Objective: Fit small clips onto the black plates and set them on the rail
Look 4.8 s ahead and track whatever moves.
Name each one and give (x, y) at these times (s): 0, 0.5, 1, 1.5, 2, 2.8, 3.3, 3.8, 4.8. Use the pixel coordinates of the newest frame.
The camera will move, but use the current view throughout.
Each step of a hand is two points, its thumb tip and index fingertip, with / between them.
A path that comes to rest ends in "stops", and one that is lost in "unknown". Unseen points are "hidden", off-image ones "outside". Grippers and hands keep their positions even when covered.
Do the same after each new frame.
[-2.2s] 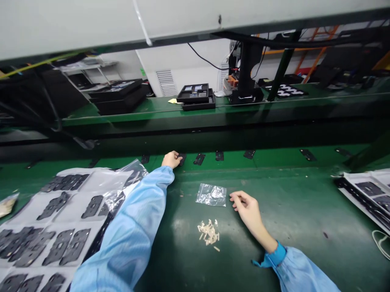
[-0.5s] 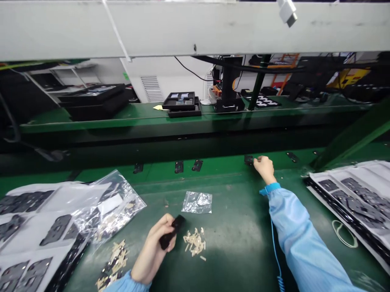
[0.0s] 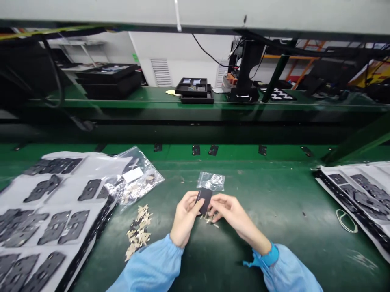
black plate: (204, 200) (190, 204) (187, 203) (122, 201) (65, 183) (68, 193) stops
black plate: (263, 150) (262, 146) (225, 159) hidden hidden (235, 189) (231, 187) (230, 189) (215, 205)
black plate: (158, 148) (158, 148) (158, 148) (158, 148) (158, 148) (122, 138) (96, 131) (102, 143) (111, 165)
left hand: (204, 199)/(202, 195) (195, 197)/(196, 195) (192, 196)/(192, 197) (114, 199)/(112, 198) (65, 185)/(59, 186) (186, 138)/(181, 135) (116, 134)/(109, 131) unknown
right hand: (213, 199)/(209, 201) (254, 143)/(255, 144) (227, 175)/(223, 168) (188, 210)/(187, 199) (200, 223)/(199, 222) (238, 185)/(236, 184) (235, 185)/(236, 183) (235, 186)/(237, 183) (223, 198)/(218, 200)

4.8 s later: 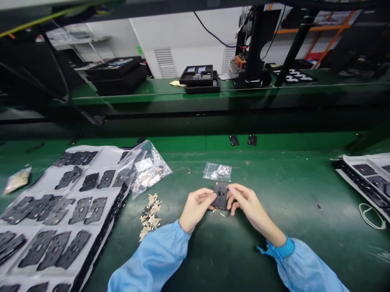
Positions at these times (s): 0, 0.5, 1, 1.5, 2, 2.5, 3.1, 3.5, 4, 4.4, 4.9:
black plate: (221, 195) (222, 198) (214, 208) (142, 215) (140, 210) (138, 220) (201, 200) (201, 202) (203, 203) (203, 206) (204, 206)
left hand: (218, 195)/(217, 196) (215, 195)/(220, 201) (213, 210)/(218, 203) (148, 211)/(148, 211) (146, 209)/(148, 208) (156, 215)/(152, 216) (216, 208)/(216, 195) (215, 198)/(215, 203) (217, 203)/(215, 206) (215, 204)/(214, 209) (215, 206)/(215, 210)
right hand: (230, 189)/(225, 191) (226, 194)/(224, 197) (228, 194)/(224, 191) (236, 183)/(235, 178) (244, 182)/(243, 177) (228, 194)/(225, 188) (215, 205)/(213, 200) (219, 198)/(220, 193) (218, 201)/(219, 199) (218, 204)/(214, 206) (217, 205)/(214, 207)

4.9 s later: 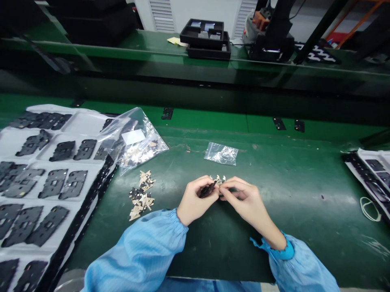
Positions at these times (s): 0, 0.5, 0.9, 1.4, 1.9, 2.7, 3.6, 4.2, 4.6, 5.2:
black plate: (207, 190) (202, 180) (207, 185) (210, 192) (211, 191) (213, 198) (198, 182) (206, 176) stops
small clip: (218, 186) (214, 177) (221, 184) (222, 188) (234, 174) (222, 183) (226, 182) (217, 181) stops
left hand: (220, 190)/(219, 194) (214, 180)/(212, 182) (221, 186)/(219, 187) (218, 191)/(220, 190) (211, 189)/(217, 186) (215, 193)/(226, 183) (206, 178)/(208, 177) (210, 175)/(208, 170) stops
right hand: (223, 190)/(218, 191) (229, 187)/(217, 184) (223, 185)/(222, 187) (224, 192)/(219, 193) (237, 175)/(235, 174) (225, 186)/(221, 186) (230, 182)/(228, 184) (229, 182)/(219, 185) (229, 182)/(221, 189) (229, 182)/(221, 182)

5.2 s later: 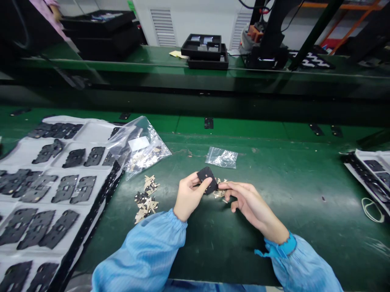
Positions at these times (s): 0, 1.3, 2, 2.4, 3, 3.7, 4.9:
black plate: (208, 180) (211, 183) (210, 184) (215, 187) (219, 189) (221, 194) (290, 127)
left hand: (212, 179)/(210, 174) (215, 182)/(216, 176) (213, 182)/(210, 180) (218, 189)/(221, 187) (219, 194)/(225, 192) (216, 197)/(227, 194) (215, 188)/(221, 177)
right hand: (229, 184)/(221, 185) (221, 189)/(222, 193) (221, 194)/(219, 188) (225, 192)/(219, 189) (235, 195)/(221, 190) (231, 194)/(219, 194) (241, 127)/(242, 125)

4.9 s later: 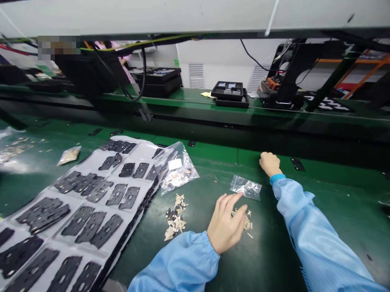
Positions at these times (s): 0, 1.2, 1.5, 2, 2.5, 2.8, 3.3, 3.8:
black plate: hidden (275, 178) (275, 180) (273, 181) (275, 182) (266, 189) (228, 228) (164, 214)
black plate: (191, 144) (214, 140) (219, 155) (175, 153) (146, 152) stops
left hand: (242, 217)/(248, 207) (214, 139)/(213, 140) (221, 158)/(216, 157) unknown
right hand: (262, 159)/(262, 157) (274, 178)/(273, 173) (274, 179)/(273, 173) (273, 180)/(275, 173) (275, 179)/(277, 173) (268, 188)/(266, 180) (245, 223)/(235, 214) (246, 216)/(238, 214)

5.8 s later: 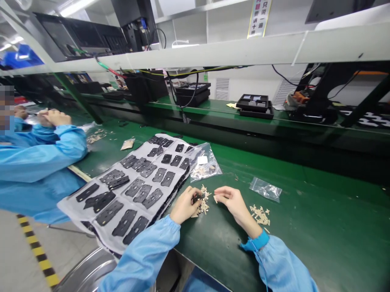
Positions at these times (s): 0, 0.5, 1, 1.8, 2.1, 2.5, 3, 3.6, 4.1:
black plate: (196, 198) (239, 200) (254, 205) (251, 206) (248, 202) (251, 205) (254, 210) (254, 212) (256, 214)
small clip: (215, 198) (252, 200) (266, 206) (264, 209) (260, 206) (265, 210) (265, 208) (276, 204) (267, 208)
left hand: (202, 200)/(203, 196) (253, 203)/(252, 206) (266, 208)/(265, 213) (261, 210)/(261, 214) (258, 207)/(259, 207) (264, 210)/(264, 212) (264, 211)/(266, 214) (260, 212)/(262, 215) (265, 213)/(271, 211)
right hand: (215, 196)/(215, 193) (256, 200)/(256, 198) (271, 209)/(265, 210) (271, 209)/(269, 212) (273, 215)/(263, 212) (267, 210)/(264, 210) (266, 210)/(264, 213) (279, 204)/(278, 206) (268, 209)/(266, 212)

